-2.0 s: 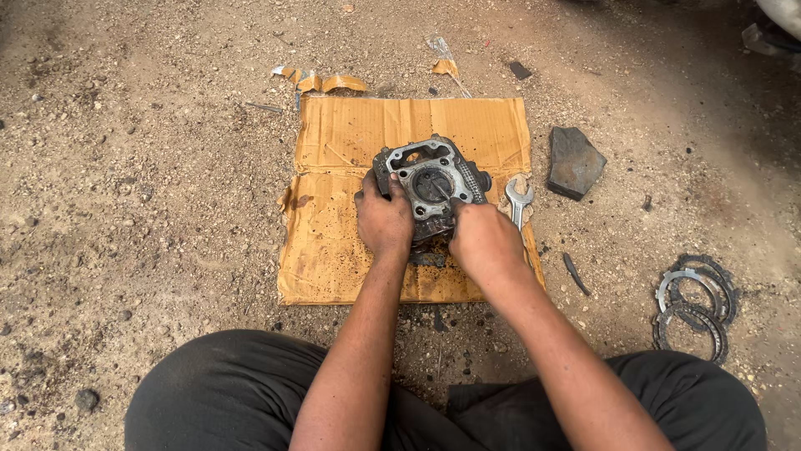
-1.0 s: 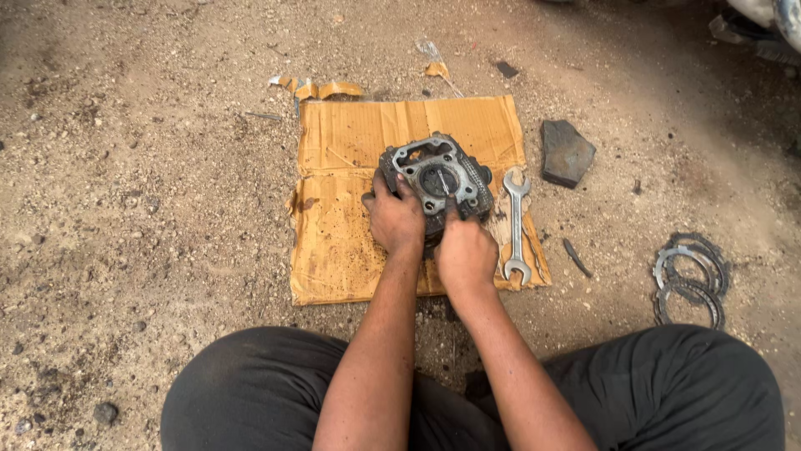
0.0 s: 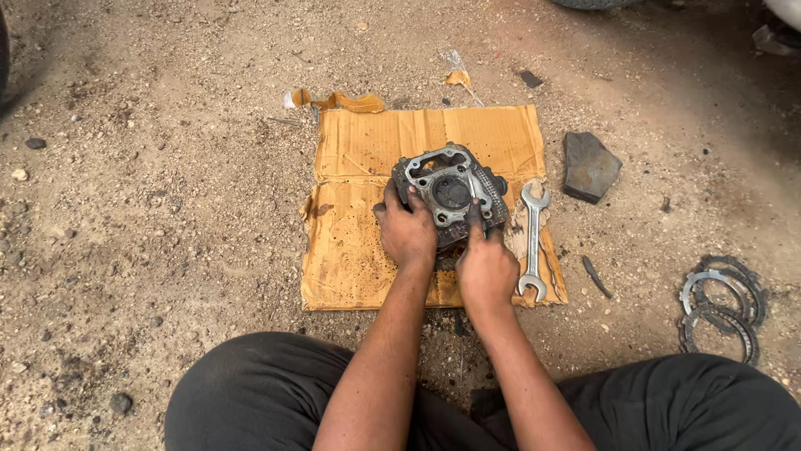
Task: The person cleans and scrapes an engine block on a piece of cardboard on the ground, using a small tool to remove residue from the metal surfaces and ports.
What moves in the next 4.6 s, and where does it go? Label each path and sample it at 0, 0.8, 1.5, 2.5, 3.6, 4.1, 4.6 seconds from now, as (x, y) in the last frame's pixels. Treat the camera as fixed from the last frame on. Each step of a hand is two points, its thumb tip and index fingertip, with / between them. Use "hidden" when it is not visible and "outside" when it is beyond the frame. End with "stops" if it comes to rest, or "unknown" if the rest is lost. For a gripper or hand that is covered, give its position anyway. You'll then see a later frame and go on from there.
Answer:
green-handled screwdriver: (474, 204) (479, 199) (447, 215) (449, 204) (437, 218) (447, 201) (500, 216)
left hand: (412, 191)/(386, 185) (411, 186)/(386, 179) (398, 187)/(384, 176) (400, 184)/(387, 175) (368, 188)/(392, 208) (375, 181)/(391, 203) (421, 206)/(405, 234)
right hand: (484, 250)/(479, 210) (490, 236)/(482, 200) (451, 235)/(448, 221) (460, 236)/(458, 217) (470, 244)/(452, 236) (481, 208)/(453, 201) (490, 227)/(503, 212)

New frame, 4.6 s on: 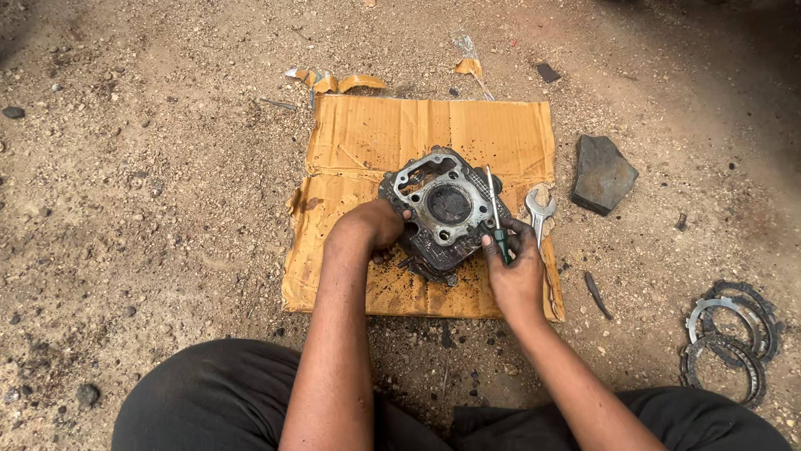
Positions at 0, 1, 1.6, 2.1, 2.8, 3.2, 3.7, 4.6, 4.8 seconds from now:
dark finned engine cylinder block: (444, 210) (477, 206) (471, 196) (459, 186) stops
green-handled screwdriver: (498, 232) (535, 271) (530, 266) (522, 240) (535, 250) (542, 240) (530, 250) (555, 256) (537, 252)
left hand: (412, 214)/(393, 243) (464, 184)/(417, 185) (428, 163)/(409, 171) (419, 158)/(408, 178) stops
right hand: (486, 243)/(503, 226) (546, 301)/(540, 275) (539, 297)/(530, 272) (536, 275)/(524, 258) (538, 264)/(531, 256) (543, 259)/(531, 245) (536, 261)/(528, 249) (565, 278)/(548, 257) (545, 268)/(537, 257)

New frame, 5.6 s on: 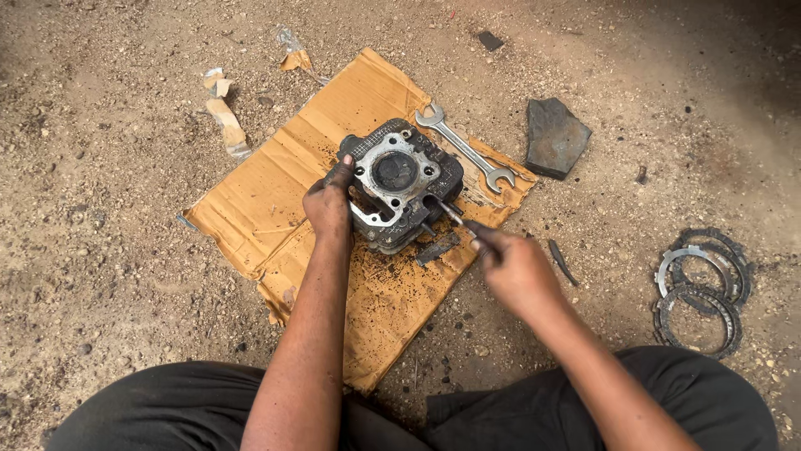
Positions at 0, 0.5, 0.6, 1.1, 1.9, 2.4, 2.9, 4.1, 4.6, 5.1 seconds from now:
green-handled screwdriver: (468, 227) (462, 242) (474, 230) (480, 235) (458, 258) (467, 241) (460, 264) (460, 248) (488, 206) (464, 253)
right hand: (477, 259)/(467, 242) (477, 258)/(469, 244) (482, 247)/(468, 232) (488, 259)/(475, 240) (470, 271)/(457, 252) (470, 250)/(467, 238) (473, 264)/(464, 242) (466, 274)/(457, 254) (493, 238)/(486, 221) (469, 270)/(463, 255)

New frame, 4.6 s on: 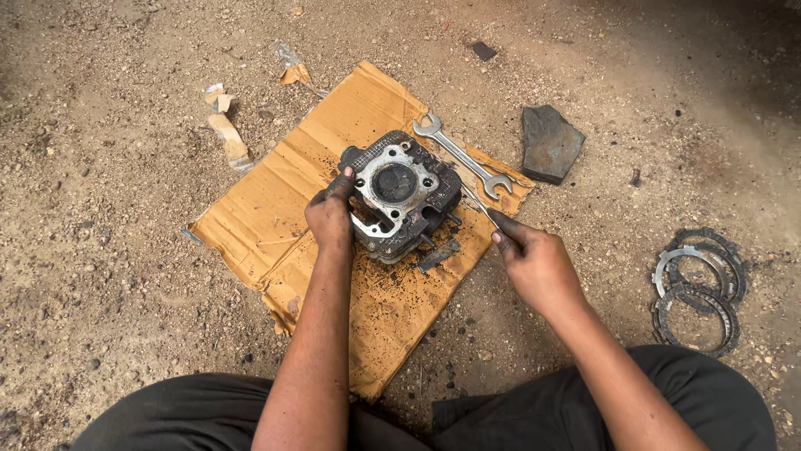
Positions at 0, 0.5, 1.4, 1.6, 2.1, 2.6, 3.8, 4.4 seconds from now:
dark finned engine cylinder block: (398, 194) (400, 194) (400, 193) (398, 193) (398, 193) (399, 193) (403, 187) (383, 174)
green-handled screwdriver: (493, 222) (471, 269) (458, 244) (463, 239) (469, 251) (466, 256) (487, 232) (487, 232)
small flat metal scraper blade: (438, 256) (438, 256) (438, 256) (438, 256) (438, 256) (438, 256) (430, 259) (447, 220)
left hand: (348, 169)/(338, 190) (351, 170)/(351, 185) (350, 172)/(348, 190) (348, 168)/(332, 189) (348, 169)/(343, 186) (349, 169)/(348, 183) (349, 164)/(347, 195) (324, 181)/(350, 201)
right hand: (496, 250)/(490, 233) (474, 282)/(468, 267) (480, 274)/(467, 260) (482, 271)/(467, 249) (479, 266)/(473, 252) (475, 264)/(464, 250) (452, 269)/(431, 252) (463, 231)/(455, 213)

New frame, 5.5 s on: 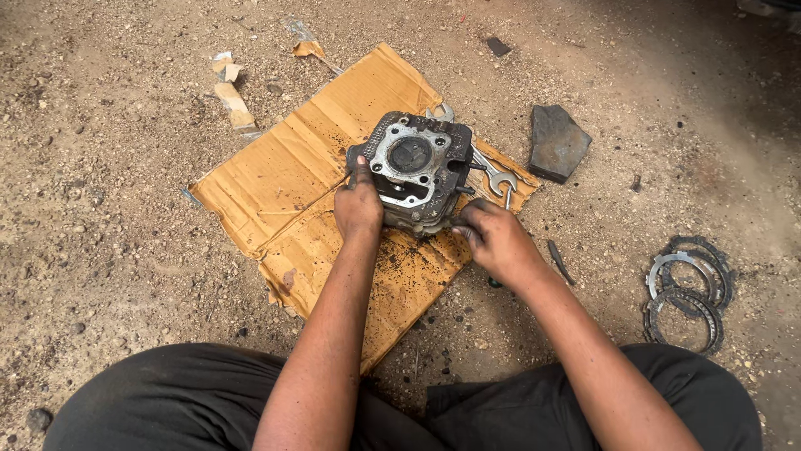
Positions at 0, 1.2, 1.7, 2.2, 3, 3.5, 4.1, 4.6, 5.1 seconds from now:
small flat metal scraper blade: (456, 223) (467, 222) (464, 222) (456, 229) (460, 219) (463, 219) (458, 223) (468, 214) (464, 208)
right hand: (467, 234)/(457, 230) (478, 228)/(466, 227) (478, 226)/(464, 219) (473, 236)/(461, 230) (477, 231)/(465, 220) (477, 228)/(471, 227) (473, 235)/(465, 226) (479, 227)/(469, 224) (476, 221)/(470, 218)

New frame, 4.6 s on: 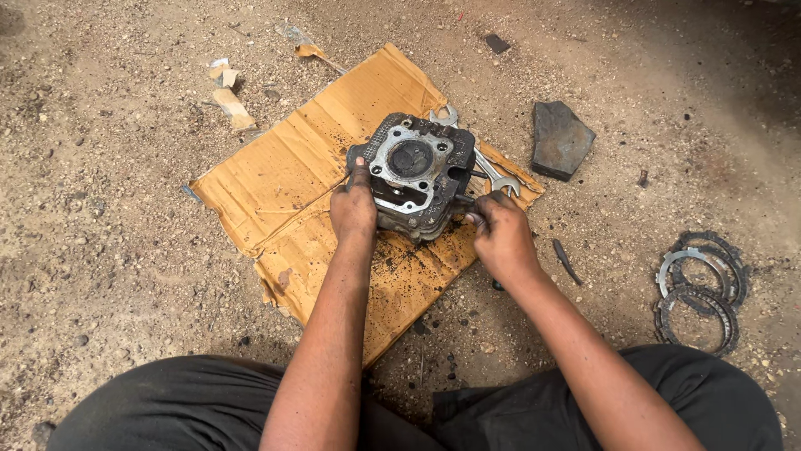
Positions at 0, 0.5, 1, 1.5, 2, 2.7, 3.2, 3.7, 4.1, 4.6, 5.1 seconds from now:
small flat metal scraper blade: (466, 213) (462, 207) (451, 220) (456, 207) (444, 211) (451, 203) (454, 205) (434, 228) (444, 213) (449, 217) (451, 212)
left hand: (360, 159)/(346, 189) (352, 158)/(359, 188) (355, 154)/(356, 180) (345, 155)/(363, 181) (342, 156)/(360, 182) (341, 157)/(358, 179) (347, 155)/(360, 184) (345, 155)/(359, 182) (347, 155)/(365, 184) (351, 154)/(362, 182) (350, 154)/(358, 181)
right hand: (476, 225)/(467, 222) (473, 220)/(467, 217) (470, 232)/(462, 219) (469, 214)/(464, 208) (467, 218)/(455, 210) (480, 214)/(461, 193) (469, 217)/(457, 206) (461, 235)/(438, 210) (465, 226)/(444, 209) (474, 225)/(457, 206) (474, 221)/(454, 193)

